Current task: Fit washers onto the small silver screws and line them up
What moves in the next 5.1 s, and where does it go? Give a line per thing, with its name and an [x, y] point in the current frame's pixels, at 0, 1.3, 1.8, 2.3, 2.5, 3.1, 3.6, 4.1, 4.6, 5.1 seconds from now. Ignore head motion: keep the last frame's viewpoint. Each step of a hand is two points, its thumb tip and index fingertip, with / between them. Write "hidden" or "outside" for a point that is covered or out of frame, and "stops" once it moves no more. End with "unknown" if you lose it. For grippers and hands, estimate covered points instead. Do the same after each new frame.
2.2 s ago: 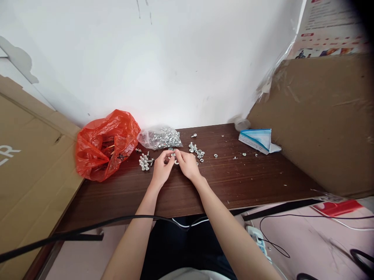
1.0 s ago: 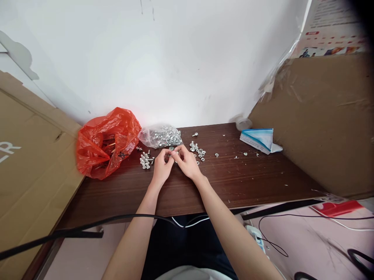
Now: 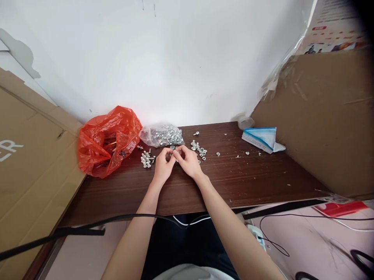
left hand: [176, 154]/[175, 154] [176, 155]/[175, 154] [177, 154]/[178, 153] [178, 156]/[178, 160] [179, 158]/[178, 160] [177, 155]/[177, 162] [174, 153]/[173, 161] [172, 152]/[173, 159] [175, 151]/[175, 154] [174, 152]/[173, 149]
right hand: [174, 151]/[176, 154] [177, 148]/[179, 156] [178, 149]/[179, 159] [178, 149]/[180, 161] [178, 149]/[180, 161] [177, 149]/[179, 161] [174, 151]/[176, 155] [175, 154]/[172, 152] [178, 152]/[173, 150] [180, 149]/[175, 147]

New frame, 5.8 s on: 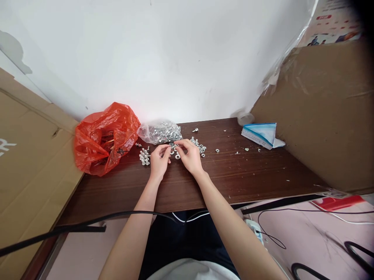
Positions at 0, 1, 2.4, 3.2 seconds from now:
small silver screw with washer: [172, 145] [171, 147] [171, 149] [173, 153]
left hand: [172, 148]/[171, 146] [170, 148]/[171, 146] [171, 153]/[177, 147] [176, 154]/[179, 150]
right hand: [177, 146]/[173, 145] [175, 149]/[173, 147] [175, 151]/[172, 147] [224, 202]/[225, 199]

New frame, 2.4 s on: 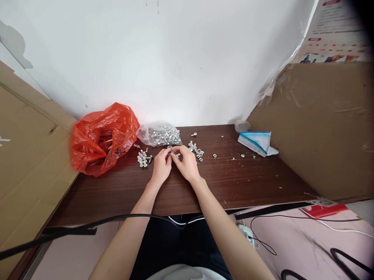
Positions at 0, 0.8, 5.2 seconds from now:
left hand: [170, 156]/[176, 151] [174, 157]/[178, 154] [177, 159]/[178, 155]
right hand: [174, 154]/[171, 150] [219, 207]/[220, 204] unknown

